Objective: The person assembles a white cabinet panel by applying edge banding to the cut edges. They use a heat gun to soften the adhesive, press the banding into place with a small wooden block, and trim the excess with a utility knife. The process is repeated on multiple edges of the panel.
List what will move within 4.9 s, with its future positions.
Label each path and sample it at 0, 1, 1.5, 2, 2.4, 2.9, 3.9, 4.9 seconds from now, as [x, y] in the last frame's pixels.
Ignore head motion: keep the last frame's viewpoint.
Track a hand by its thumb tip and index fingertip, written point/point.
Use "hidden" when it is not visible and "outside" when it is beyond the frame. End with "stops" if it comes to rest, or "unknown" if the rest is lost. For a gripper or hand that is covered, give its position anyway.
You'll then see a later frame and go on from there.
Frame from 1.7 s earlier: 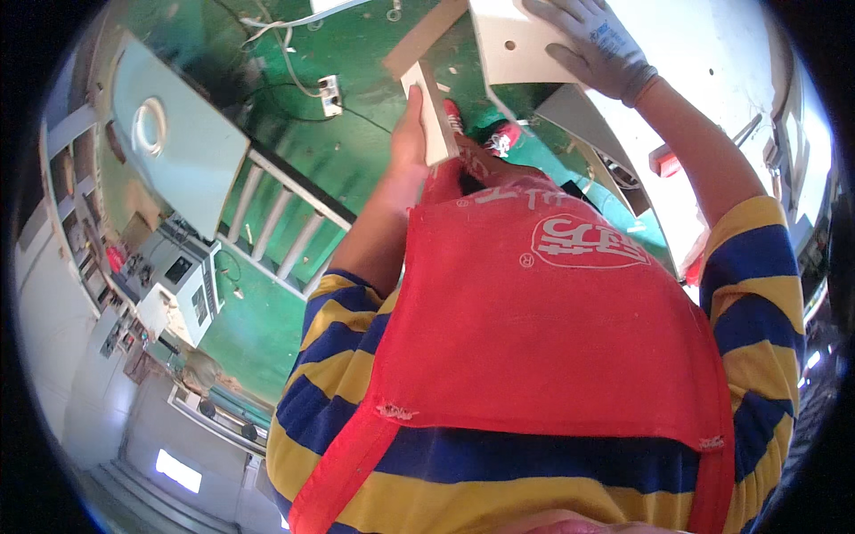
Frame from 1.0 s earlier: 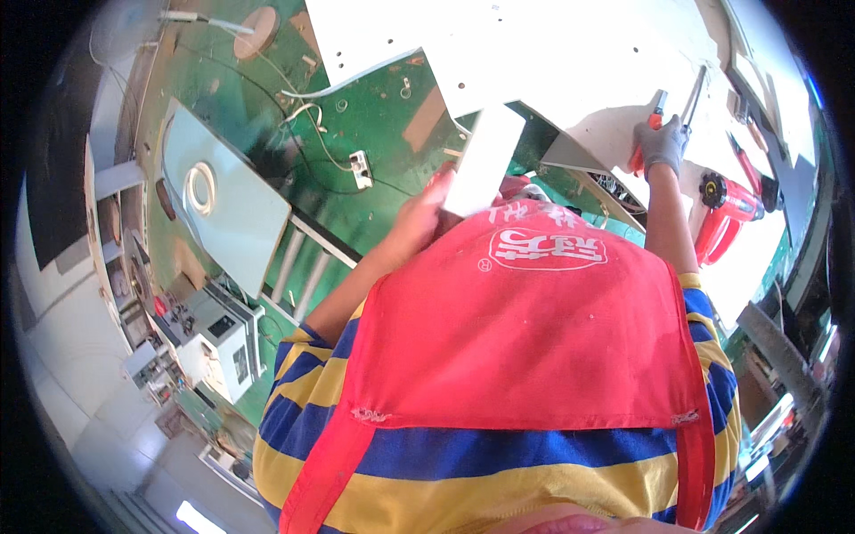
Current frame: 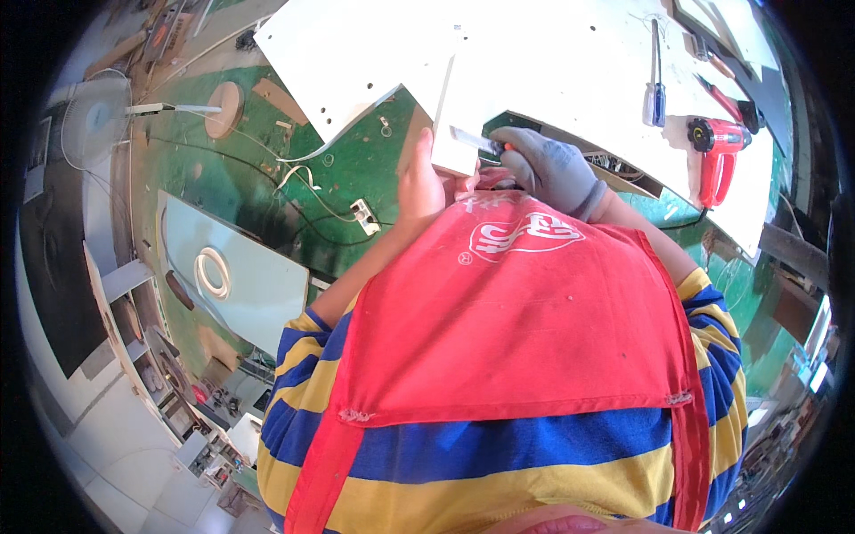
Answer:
small white wooden block: [462, 117] [484, 136] [501, 149] [505, 150] [554, 151] [557, 140] [509, 135] [512, 150]
orange utility knife: [500, 148] [518, 153] [556, 133] [584, 137] [614, 147] [625, 143] [546, 185] [557, 151]
left hand: [421, 130]/[470, 142] [439, 146]/[485, 164] [455, 150]/[496, 170] [458, 150]/[501, 177] [531, 185]/[527, 136] [489, 123]/[538, 164] [464, 131]/[508, 160] [469, 140]/[509, 168]
right hand: [506, 157]/[498, 142] [529, 151]/[525, 133] [555, 152]/[549, 142] [593, 125]/[590, 118] [604, 109]/[587, 114] [611, 112]/[599, 111] [554, 197]/[551, 179] [549, 161]/[559, 162]

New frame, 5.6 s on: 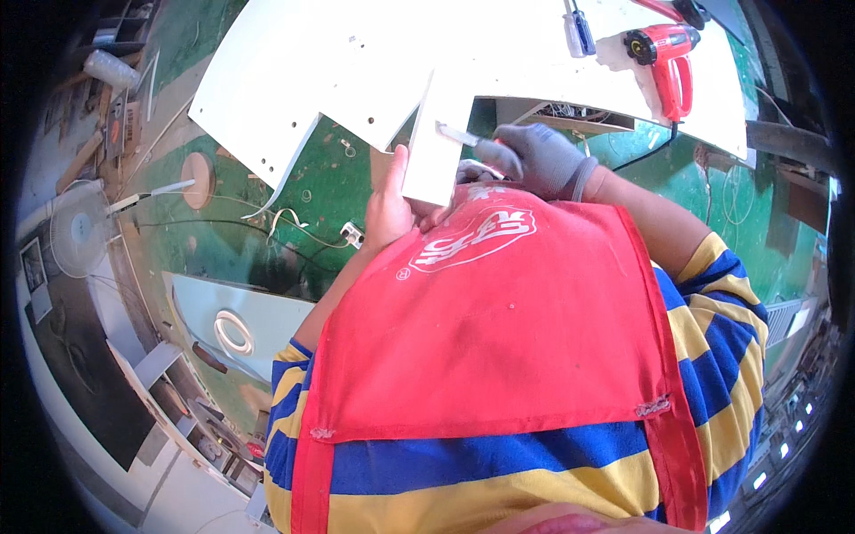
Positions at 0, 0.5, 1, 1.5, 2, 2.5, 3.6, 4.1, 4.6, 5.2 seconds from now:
small white wooden block: [438, 138] [444, 141] [447, 144] [448, 143] [450, 140] [448, 140] [449, 141] [449, 145] [462, 142] [222, 180]
orange utility knife: [489, 146] [488, 130] [494, 122] [495, 134] [476, 148] [490, 136] [498, 129] [498, 122] [554, 69] [530, 147]
left hand: [393, 149]/[444, 167] [398, 151]/[443, 162] [400, 151]/[448, 164] [403, 145]/[449, 165] [405, 145]/[452, 162] [400, 147]/[449, 162] [400, 151]/[449, 170] [406, 151]/[447, 166] [400, 141]/[455, 154] [236, 173]/[241, 171]
right hand: [486, 151]/[499, 147] [484, 138]/[496, 135] [483, 138]/[494, 140] [481, 146]/[499, 149] [477, 147]/[482, 144] [483, 148]/[487, 144] [488, 143]/[503, 143] [490, 138]/[503, 140] [545, 69]/[545, 87] [525, 126]/[519, 123]

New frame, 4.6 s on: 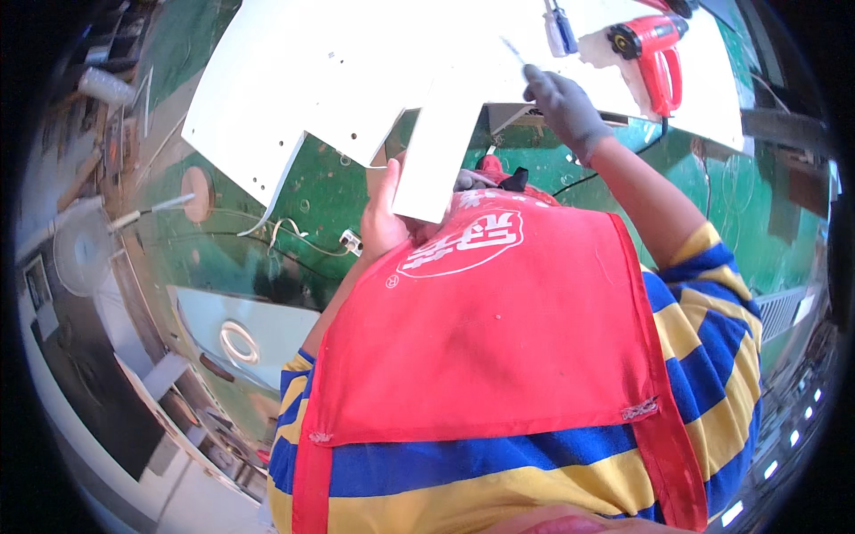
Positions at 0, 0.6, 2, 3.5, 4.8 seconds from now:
small white wooden block: [438, 158] [214, 201] [290, 127] hidden [298, 155]
orange utility knife: [530, 75] [508, 156] [547, 44] stops
red heat gun: [649, 43] [649, 43] [675, 60] [500, 191] [493, 195]
left hand: [377, 161]/[432, 169] [228, 193]/[234, 190] [295, 133]/[290, 133] [320, 110]/[300, 86] [324, 191]/[342, 161]
right hand: [522, 75]/[525, 93] [507, 134]/[502, 130] [657, 86]/[681, 93] [530, 221]/[511, 220] [519, 225]/[498, 221]

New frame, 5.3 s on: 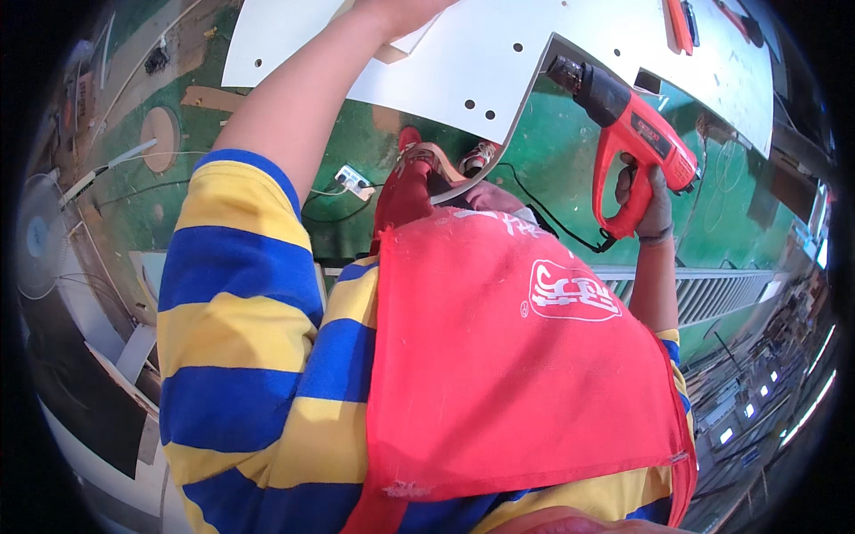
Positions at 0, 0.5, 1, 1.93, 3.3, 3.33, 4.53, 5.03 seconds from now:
red heat gun: [639, 131] [637, 132] [635, 136] [599, 176] [614, 141] [615, 139] [626, 114] [621, 126]
right hand: [659, 165]/[623, 158] [658, 167]/[621, 158] [655, 169]/[619, 162] [624, 211]/[594, 201] [631, 176]/[598, 166] [633, 173]/[600, 164] [649, 150]/[616, 142] [643, 163]/[613, 154]

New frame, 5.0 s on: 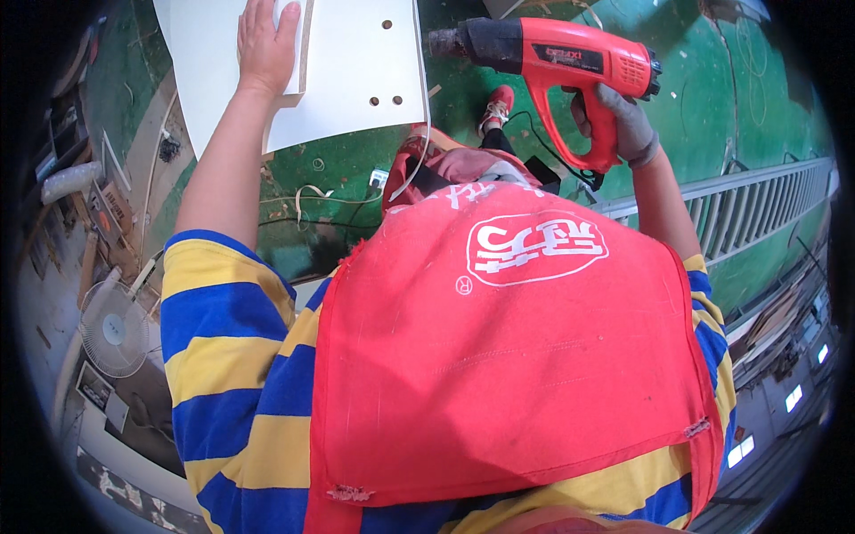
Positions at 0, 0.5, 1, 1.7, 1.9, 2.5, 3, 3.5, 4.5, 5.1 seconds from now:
red heat gun: [561, 53] [559, 95] [556, 113] [556, 112] [556, 104] [558, 48] [557, 37] [560, 40] [561, 83] [559, 109]
right hand: [602, 86]/[570, 88] [599, 129]/[577, 123] [599, 146]/[573, 138] [597, 147]/[575, 141] [596, 140]/[574, 136] [598, 84]/[565, 83] [599, 71]/[564, 73] [600, 74]/[567, 74] [601, 118]/[573, 115] [596, 142]/[574, 139]

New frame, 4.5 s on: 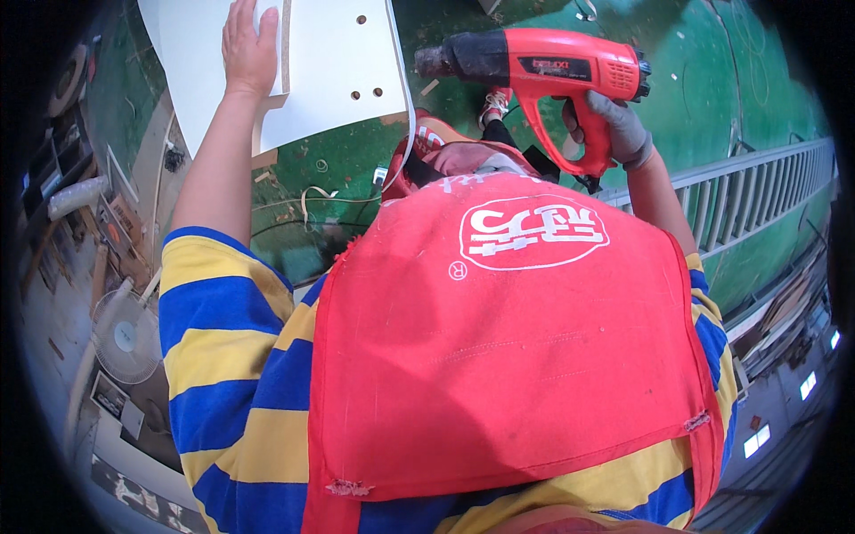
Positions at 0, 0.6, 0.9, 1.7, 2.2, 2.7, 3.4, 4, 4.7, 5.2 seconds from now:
small white wooden block: [277, 48] [277, 48] [277, 48] [270, 41] [466, 64] [437, 72] [445, 67] [437, 61] [422, 52] [423, 54]
red heat gun: [548, 63] [548, 90] [560, 91] hidden hidden hidden hidden hidden hidden hidden
left hand: [272, 13]/outside [271, 12]/outside [271, 18]/outside [293, 77]/[269, 65] [233, 102]/[196, 90] [208, 115]/[209, 122] [205, 118]/[213, 124] [234, 103]/[198, 84] [336, 69]/[318, 2] [340, 71]/[324, 4]
right hand: [591, 95]/[564, 95] [589, 120]/[567, 120] [597, 131]/[577, 122] unknown

